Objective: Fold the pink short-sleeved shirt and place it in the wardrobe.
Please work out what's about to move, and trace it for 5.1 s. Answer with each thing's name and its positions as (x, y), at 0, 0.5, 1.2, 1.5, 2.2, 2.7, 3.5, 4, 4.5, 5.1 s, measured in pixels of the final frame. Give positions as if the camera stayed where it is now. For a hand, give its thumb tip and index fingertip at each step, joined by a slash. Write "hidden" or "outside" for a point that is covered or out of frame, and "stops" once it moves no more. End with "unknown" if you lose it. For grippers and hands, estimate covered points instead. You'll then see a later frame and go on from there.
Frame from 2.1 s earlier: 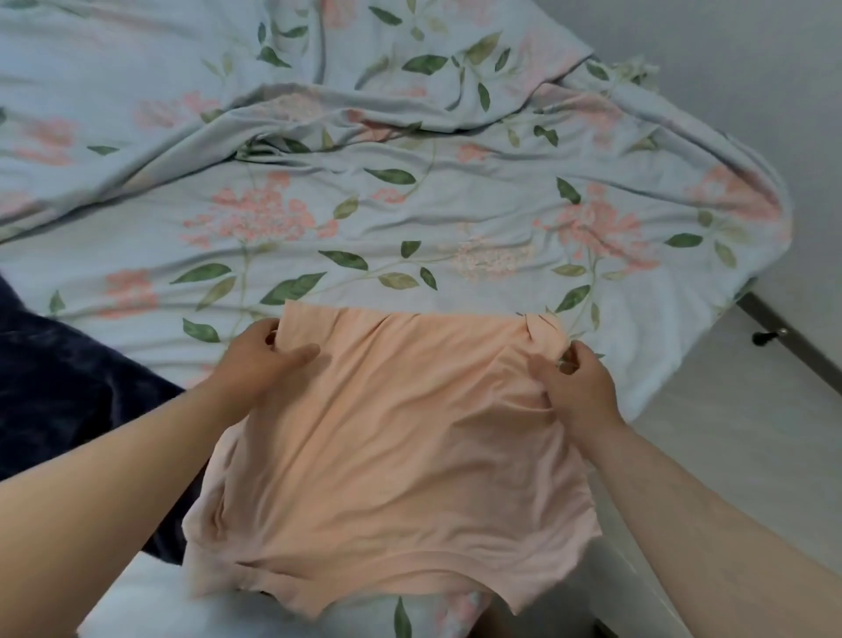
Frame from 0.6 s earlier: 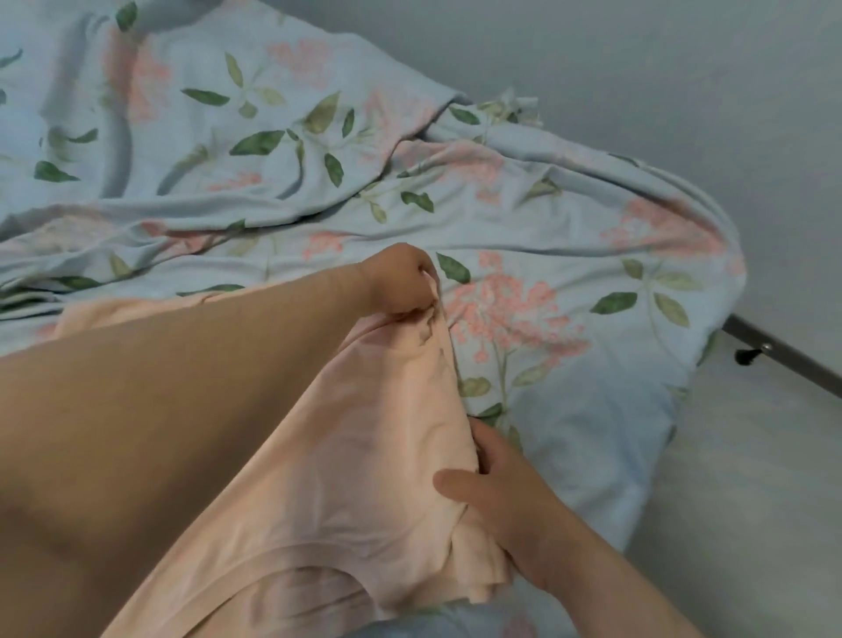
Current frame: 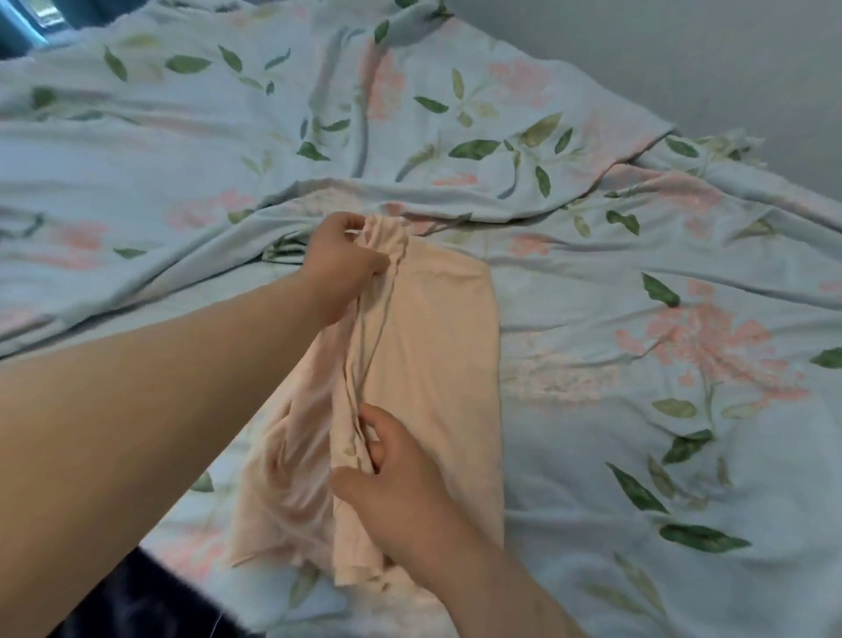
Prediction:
pink short-sleeved shirt: (408, 381) (340, 411) (361, 500) (352, 608) (364, 451) (361, 455) hidden hidden hidden hidden
left hand: (385, 261)/(368, 226) (277, 369)/(277, 382) (276, 612)/(277, 593) outside (252, 394)/(271, 385) (305, 443)/(299, 444) unknown
right hand: (336, 475)/(318, 427) (355, 482)/(352, 461) (434, 631)/(438, 614) outside (450, 410)/(436, 412) (420, 447)/(427, 442) unknown

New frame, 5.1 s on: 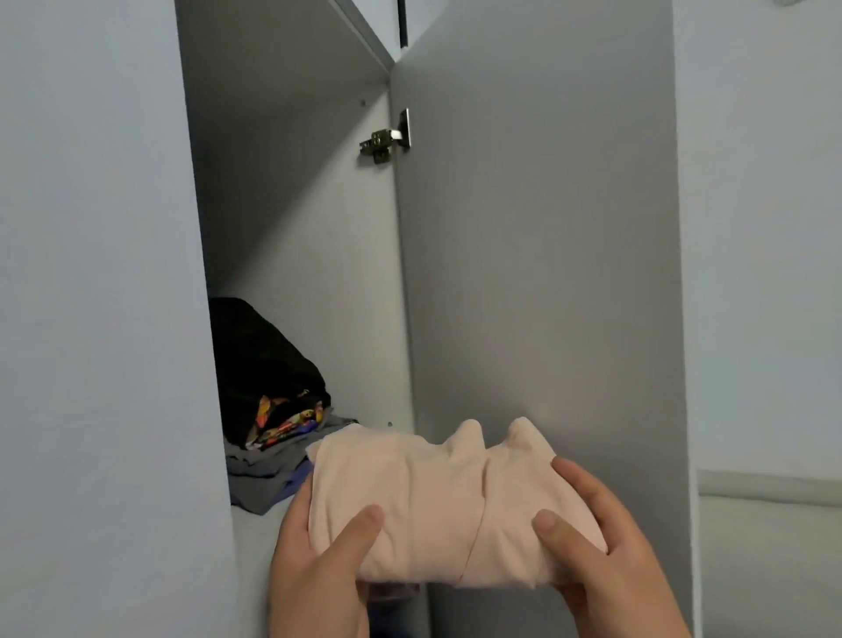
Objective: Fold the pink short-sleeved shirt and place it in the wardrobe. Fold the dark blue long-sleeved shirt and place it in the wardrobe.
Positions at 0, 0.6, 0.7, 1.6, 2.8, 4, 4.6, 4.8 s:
pink short-sleeved shirt: (447, 510) (357, 449) (347, 446) (256, 488) (218, 492) hidden hidden hidden
left hand: (388, 514)/(330, 463) (317, 454)/(249, 425) (315, 450)/(244, 424) (285, 513)/(238, 478) (317, 512)/(261, 510) outside outside outside
right hand: (535, 530)/(546, 465) (434, 420)/(428, 404) (421, 415)/(414, 400) (300, 496)/(272, 473) (299, 477)/(283, 447) outside outside unknown

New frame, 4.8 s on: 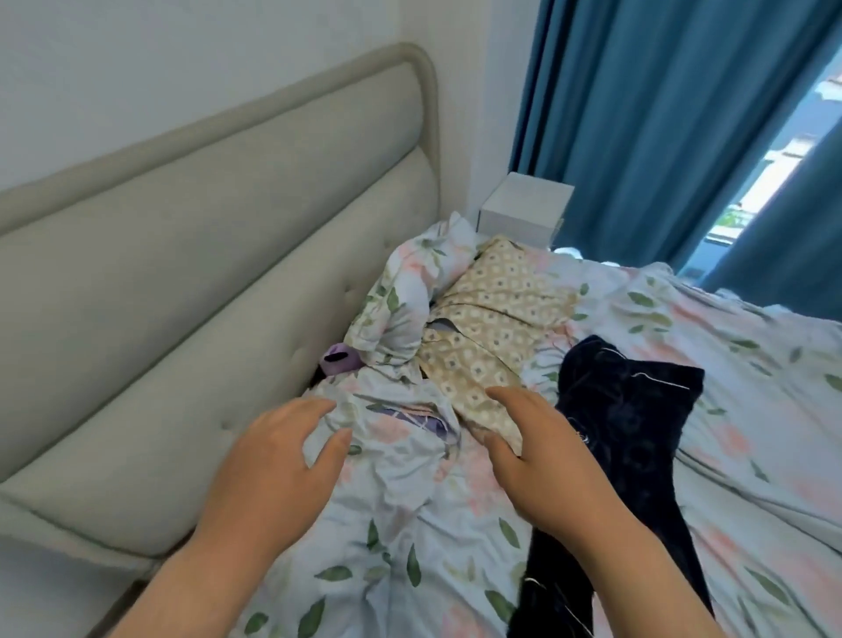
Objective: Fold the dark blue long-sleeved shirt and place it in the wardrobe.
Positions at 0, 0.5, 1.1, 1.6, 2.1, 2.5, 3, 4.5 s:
dark blue long-sleeved shirt: (629, 441) (629, 441) (629, 441) (629, 441) (616, 481) (620, 541) (605, 536) (622, 537)
left hand: (344, 428)/(336, 400) (475, 472)/(474, 449) (622, 502)/(604, 474) (595, 502)/(590, 484) (574, 473)/(564, 459) (551, 556)/(552, 551) (588, 449)/(567, 438) (529, 573)/(516, 547)
right hand: (483, 428)/(481, 381) (665, 570)/(690, 509) (774, 601)/(781, 558) (648, 537)/(670, 520) (637, 522)/(644, 509) (632, 625)/(627, 627) (659, 510)/(667, 514) outside/(589, 616)

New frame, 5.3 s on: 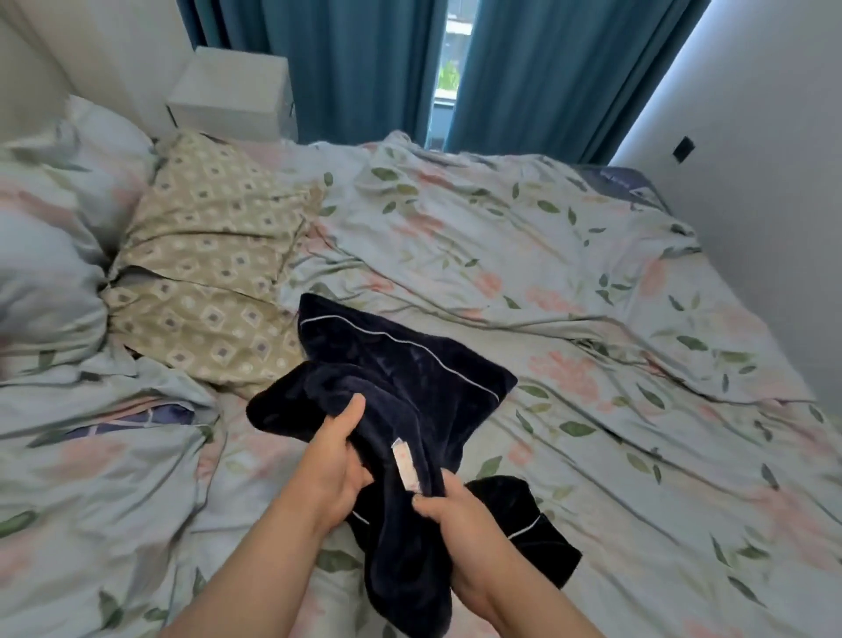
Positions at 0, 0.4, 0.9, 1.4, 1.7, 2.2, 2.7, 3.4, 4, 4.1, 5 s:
dark blue long-sleeved shirt: (401, 421) (473, 427) hidden (802, 622) hidden (543, 492) hidden (650, 633) (492, 463) (480, 456) (475, 430)
left hand: (366, 399)/(381, 395) (443, 346)/(484, 271) unknown
right hand: (414, 507)/(398, 475) (545, 434)/(554, 499) unknown

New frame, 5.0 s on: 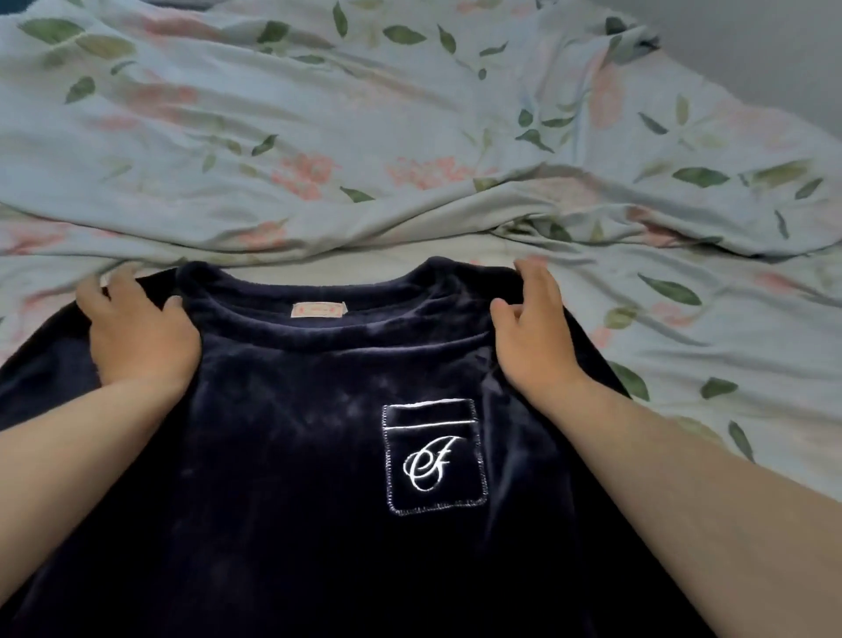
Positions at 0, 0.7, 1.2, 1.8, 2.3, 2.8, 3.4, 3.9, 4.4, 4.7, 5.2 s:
dark blue long-sleeved shirt: (335, 500) (379, 481) (521, 375) (582, 357) (555, 401) (624, 595) outside outside outside outside outside
left hand: (176, 296)/(135, 277) (565, 452)/(525, 380) (751, 486)/(727, 492) outside (815, 482)/(724, 387) (805, 349)/(774, 433) (365, 600)/(382, 616) outside (473, 434)/(457, 431) (478, 426)/(471, 413) (483, 371)/(498, 381)
right hand: (499, 299)/(512, 262) outside outside outside outside outside/(806, 634) outside outside outside (669, 580)/outside (675, 615)/(651, 634)

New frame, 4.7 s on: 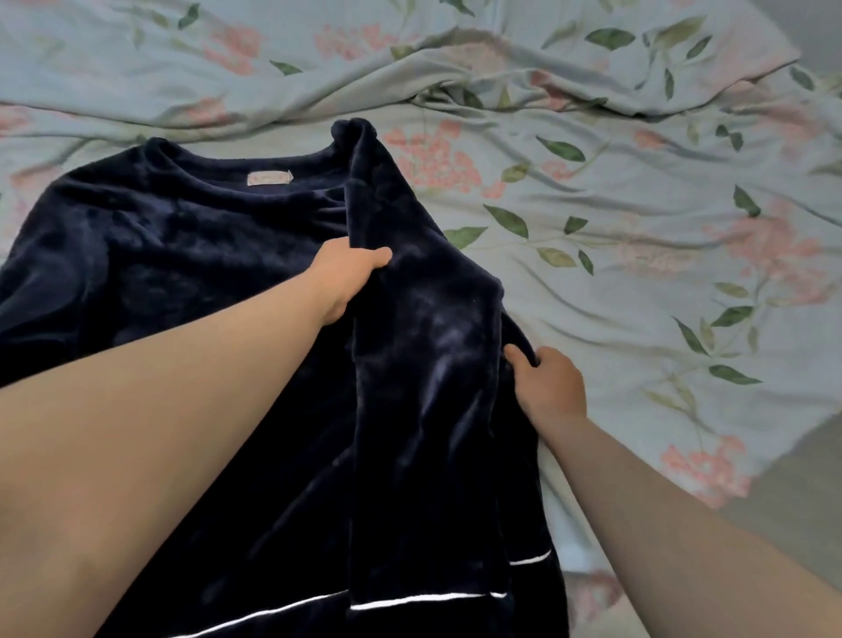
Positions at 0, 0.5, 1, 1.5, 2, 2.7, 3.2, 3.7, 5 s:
dark blue long-sleeved shirt: (303, 408) (302, 410) (262, 400) (267, 433) (255, 397) (161, 394) (176, 407) (141, 420) (266, 403)
left hand: (390, 254)/(388, 248) (393, 214)/(407, 223) (426, 500)/(418, 502) (354, 557)/(344, 572) (135, 522)/(116, 457) outside outside outside (34, 271)/(92, 277)
right hand: (517, 341)/(530, 372) (511, 353)/(498, 367) (475, 528)/(474, 521) (464, 514)/(495, 469) (147, 477)/(157, 408) outside outside outside/(55, 412) (127, 570)/(113, 559)

